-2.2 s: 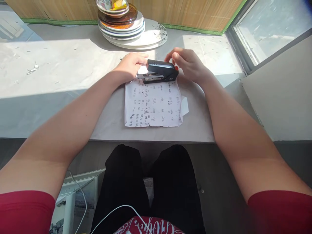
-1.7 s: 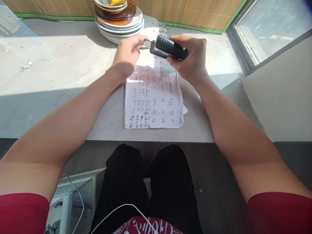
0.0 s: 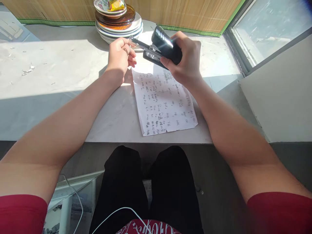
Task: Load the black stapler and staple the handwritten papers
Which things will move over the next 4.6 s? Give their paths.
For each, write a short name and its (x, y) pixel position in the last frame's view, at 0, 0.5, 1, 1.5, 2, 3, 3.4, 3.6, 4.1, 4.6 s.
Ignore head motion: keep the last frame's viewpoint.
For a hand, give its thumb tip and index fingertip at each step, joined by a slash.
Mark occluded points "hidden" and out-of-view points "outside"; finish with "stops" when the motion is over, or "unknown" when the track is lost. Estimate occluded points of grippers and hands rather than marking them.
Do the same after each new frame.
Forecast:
black stapler: (163, 49) (160, 71) (163, 68) (167, 70) (167, 70) (165, 69) stops
small strip of staples: hidden hidden (150, 51) (169, 37) (177, 43) (193, 55) (193, 55) (193, 55) hidden hidden
left hand: (138, 43)/(136, 44) (137, 44)/(138, 45) (154, 55)/(148, 52) (139, 40)/(142, 41) (132, 67)/(136, 66) (150, 64)/(154, 61) (145, 65)/(152, 63) (144, 68)/(154, 68) (149, 58)/(153, 58) (149, 59)/(151, 57)
right hand: (161, 62)/(162, 51) (152, 81)/(165, 71) (151, 75)/(153, 61) (171, 45)/(169, 52) (191, 64)/(190, 61) (162, 79)/(163, 59) stops

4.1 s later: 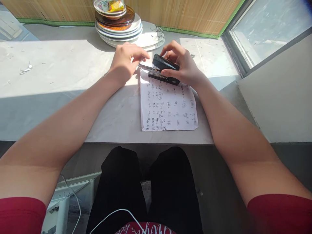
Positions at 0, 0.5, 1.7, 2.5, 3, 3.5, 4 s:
black stapler: (164, 70) (164, 69) (164, 69) (176, 62) (164, 71) (186, 57) (179, 61)
handwritten papers: (168, 99) (168, 99) (168, 99) (168, 99) (168, 99) (163, 93) (153, 102)
left hand: (149, 59)/(153, 59) (149, 60)/(151, 58) (147, 72)/(156, 60) (153, 65)/(154, 62) (157, 74)/(158, 58) (145, 75)/(154, 70) (143, 78)/(156, 66)
right hand: (162, 79)/(163, 58) (162, 79)/(164, 59) (162, 79)/(165, 59) (174, 62)/(178, 52) (160, 70)/(164, 61) (180, 50)/(186, 45) (175, 58)/(180, 51)

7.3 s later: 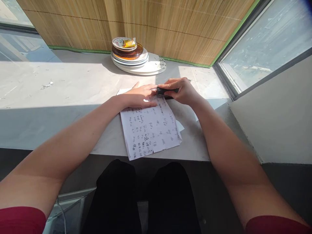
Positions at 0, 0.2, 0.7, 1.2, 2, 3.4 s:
black stapler: (167, 93) (166, 93) (164, 94) (176, 84) hidden (131, 106)
handwritten papers: (148, 122) (148, 122) (148, 122) (146, 119) hidden (129, 130)
left hand: (156, 106)/(161, 99) (156, 105)/(162, 97) (155, 105)/(162, 88) (155, 102)/(158, 93) (140, 78)/(145, 82) (137, 68)/(131, 79)
right hand: (161, 95)/(158, 88) (160, 95)/(158, 89) (162, 95)/(159, 89) (174, 85)/(176, 79) unknown

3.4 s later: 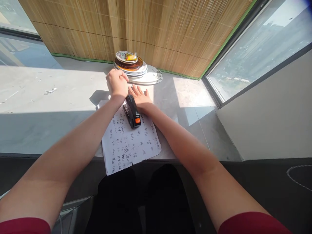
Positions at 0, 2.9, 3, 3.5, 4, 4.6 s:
black stapler: (132, 112) (155, 100) (155, 101) (159, 105) stops
handwritten papers: (129, 135) (155, 124) stops
left hand: (139, 79)/(133, 88) (149, 98)/(152, 101) (149, 100)/(154, 100) (144, 100)/(154, 98) (147, 89)/(150, 92) (142, 85)/(147, 88)
right hand: (128, 98)/(129, 88) (157, 100)/(150, 94) (154, 102)/(149, 96) (160, 95)/(156, 94) (169, 97)/(171, 97) (170, 106)/(182, 102)

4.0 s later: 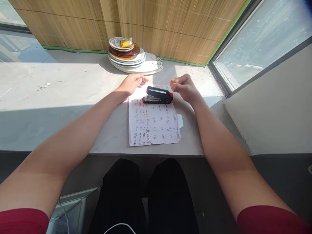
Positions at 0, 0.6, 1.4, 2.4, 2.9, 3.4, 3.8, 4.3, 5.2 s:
black stapler: (158, 96) (158, 95) (165, 81) (157, 77) (161, 75) (161, 93) (158, 93) stops
handwritten papers: (154, 116) (154, 116) (154, 116) (154, 116) (154, 116) (160, 118) (152, 114) stops
left hand: (145, 79)/(148, 82) (139, 75)/(145, 78) unknown
right hand: (169, 87)/(172, 87) (170, 97)/(183, 91) (162, 89)/(162, 84) (159, 83)/(152, 79) (161, 82)/(158, 75) (161, 99)/(160, 92) (158, 103)/(159, 95) (152, 89)/(151, 77) (181, 70)/(180, 71)

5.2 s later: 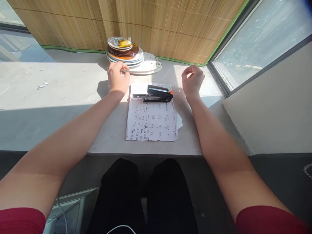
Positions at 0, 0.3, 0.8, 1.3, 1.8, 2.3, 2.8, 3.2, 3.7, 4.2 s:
black stapler: (158, 94) (158, 94) (159, 94) (161, 86) stops
left hand: (134, 69)/(130, 71) (136, 80)/(135, 76) (135, 71)/(132, 75) (149, 79)/(150, 78) (151, 84)/(151, 83) (151, 82)/(151, 82) (151, 85)/(148, 84) (150, 85)/(149, 82) (150, 85)/(149, 82) (150, 87)/(148, 84)
right hand: (180, 70)/(178, 71) (182, 78)/(184, 82) (159, 91)/(158, 88) (156, 93)/(159, 85) (157, 93)/(159, 84) (157, 93)/(158, 80) (157, 93)/(159, 81) (159, 91)/(159, 80) (157, 93)/(157, 81) (157, 94)/(156, 81)

